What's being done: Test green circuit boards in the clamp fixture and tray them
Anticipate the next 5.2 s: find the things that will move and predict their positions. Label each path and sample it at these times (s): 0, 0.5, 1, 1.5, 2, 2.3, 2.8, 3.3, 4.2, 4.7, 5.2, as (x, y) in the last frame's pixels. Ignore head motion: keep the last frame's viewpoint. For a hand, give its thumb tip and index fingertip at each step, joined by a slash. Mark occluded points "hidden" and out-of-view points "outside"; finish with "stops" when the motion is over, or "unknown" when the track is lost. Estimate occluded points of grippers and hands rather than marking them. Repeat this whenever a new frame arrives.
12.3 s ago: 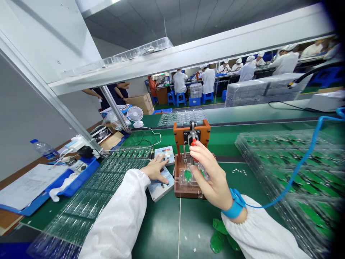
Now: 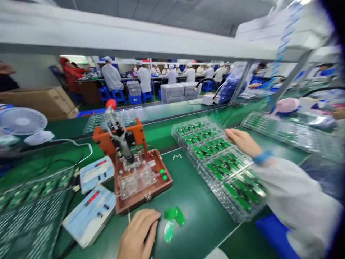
red-handled clamp lever: (111, 106) (111, 106) (111, 106) (111, 106) (111, 106) (111, 106) (111, 106) (111, 106) (99, 162) (115, 157) (117, 157)
green oval circuit board: (169, 232) (169, 233) (167, 240) (138, 214) (132, 188) (131, 189) (126, 191) stops
green oval circuit board: (171, 214) (171, 216) (169, 215) (163, 203) (145, 183) (145, 182) (143, 183) (127, 193) stops
right hand: (222, 133)/(226, 144) (176, 215)/(170, 213) (167, 215)/(160, 211) (162, 198)/(160, 198) (146, 174)/(143, 172) (146, 176)/(141, 172) (147, 176)/(142, 167) (143, 115)/(142, 108) (122, 164)/(82, 155) (130, 178)/(109, 172) (131, 177)/(111, 170)

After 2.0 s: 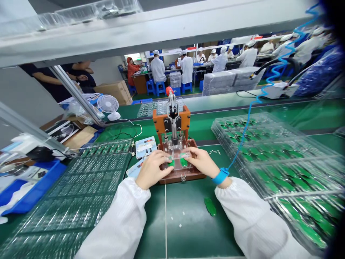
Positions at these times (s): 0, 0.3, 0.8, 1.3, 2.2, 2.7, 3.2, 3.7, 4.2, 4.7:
red-handled clamp lever: (169, 91) (169, 91) (169, 91) (169, 91) (171, 128) (172, 132) stops
green oval circuit board: (184, 163) (183, 162) (182, 162) (177, 162) (177, 162) (177, 162) (177, 162) hidden hidden hidden
left hand: (172, 166)/(172, 162) (172, 166)/(172, 164) (194, 192)/(194, 195) (201, 205)/(202, 198) (200, 201)/(201, 199) (201, 202)/(201, 198) (197, 198)/(200, 199) (153, 172)/(154, 154) (152, 176)/(150, 151) (145, 178)/(145, 152)
right hand: (184, 157)/(181, 154) (183, 158)/(179, 153) (184, 159)/(181, 150) (193, 100)/(192, 94) (180, 136)/(162, 121) (178, 152)/(170, 140) (178, 152)/(171, 139) stops

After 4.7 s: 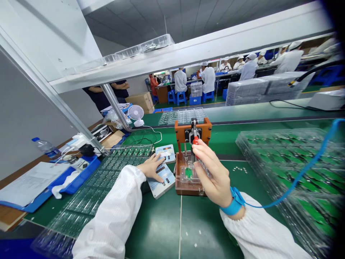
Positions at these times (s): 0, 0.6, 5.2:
red-handled clamp lever: (195, 143) (195, 143) (200, 149)

